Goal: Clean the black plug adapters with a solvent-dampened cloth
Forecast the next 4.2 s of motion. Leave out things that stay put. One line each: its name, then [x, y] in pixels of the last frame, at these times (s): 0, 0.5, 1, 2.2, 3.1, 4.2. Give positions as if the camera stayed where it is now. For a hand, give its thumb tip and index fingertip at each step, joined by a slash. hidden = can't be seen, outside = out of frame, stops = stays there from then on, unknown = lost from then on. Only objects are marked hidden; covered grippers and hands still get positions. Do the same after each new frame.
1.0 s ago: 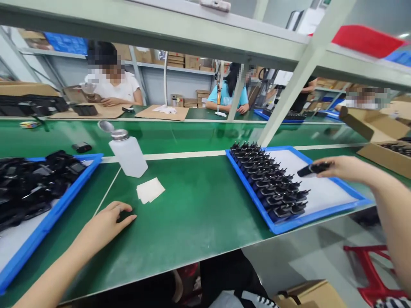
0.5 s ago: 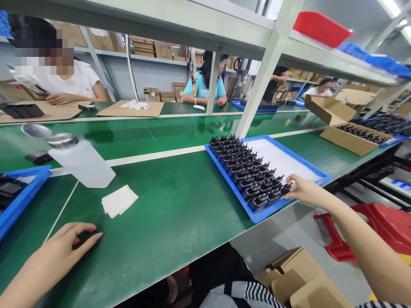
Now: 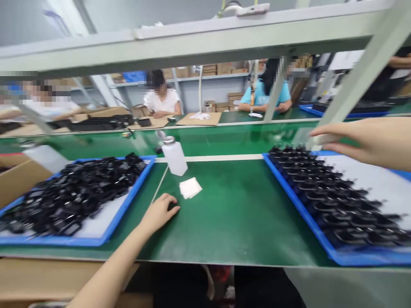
black plug adapter body: [153, 150] [153, 150] [153, 150] [153, 150] [200, 140] [170, 193]
white cleaning cloth: [190, 187] [190, 187] [190, 187] [190, 187] [190, 187] [181, 175]
left hand: [177, 206]/[175, 205] [177, 207]/[175, 204] [176, 203]/[174, 205] [176, 203]/[175, 205] [176, 202]/[174, 205] [175, 199]/[173, 193]
right hand: [316, 146]/[307, 137] [199, 151]/[202, 143] [205, 152]/[204, 151] [205, 152]/[204, 154] [200, 143]/[205, 135] [182, 171]/[182, 169]

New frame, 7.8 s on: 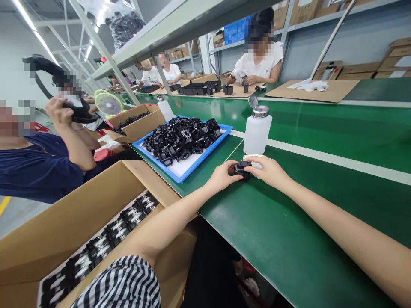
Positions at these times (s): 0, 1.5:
black pronged adapter cover: [241, 165] [234, 157]
left hand: [242, 177]/[239, 165] [241, 162]/[242, 152]
right hand: [245, 166]/[241, 163] [244, 160]/[243, 151]

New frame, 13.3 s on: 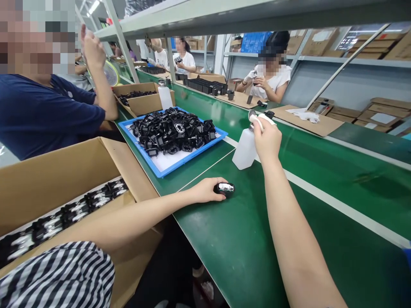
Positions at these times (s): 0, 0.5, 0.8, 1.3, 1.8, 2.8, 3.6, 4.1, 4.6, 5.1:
white cleaning cloth: [263, 121] [262, 120] [262, 120] [267, 114] [229, 180] [217, 183] [229, 191] [238, 204] stops
black pronged adapter cover: hidden hidden hidden hidden hidden hidden hidden hidden [172, 147] [224, 164]
left hand: [225, 198]/[229, 187] [225, 199]/[230, 188] [225, 199]/[230, 187] [224, 199]/[229, 187] [224, 200]/[230, 188] [223, 199]/[224, 192] [225, 200]/[228, 191] [208, 187]/[218, 176] [173, 148]/[175, 146] [216, 171]/[219, 171]
right hand: [256, 121]/[252, 118] [256, 121]/[252, 118] [256, 121]/[253, 118] [267, 117]/[262, 112] [240, 166]/[234, 167] [223, 187]/[216, 180] [237, 197]/[230, 191] [262, 182]/[262, 175] [261, 182]/[259, 177] [222, 167]/[220, 168]

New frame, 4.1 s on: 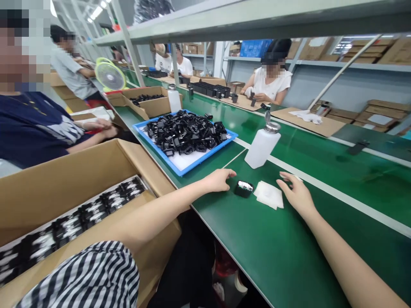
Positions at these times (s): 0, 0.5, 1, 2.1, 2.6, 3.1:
black pronged adapter cover: hidden [189, 147] [247, 162] [245, 184] [247, 184] [251, 183]
left hand: [227, 185]/[235, 174] [190, 148]/[191, 146] [241, 168]/[241, 168] [245, 191]/[242, 178] [241, 195]/[239, 183] [241, 195]/[241, 186]
right hand: [278, 179]/[276, 173] [278, 179]/[274, 174] [246, 164]/[241, 166] unknown

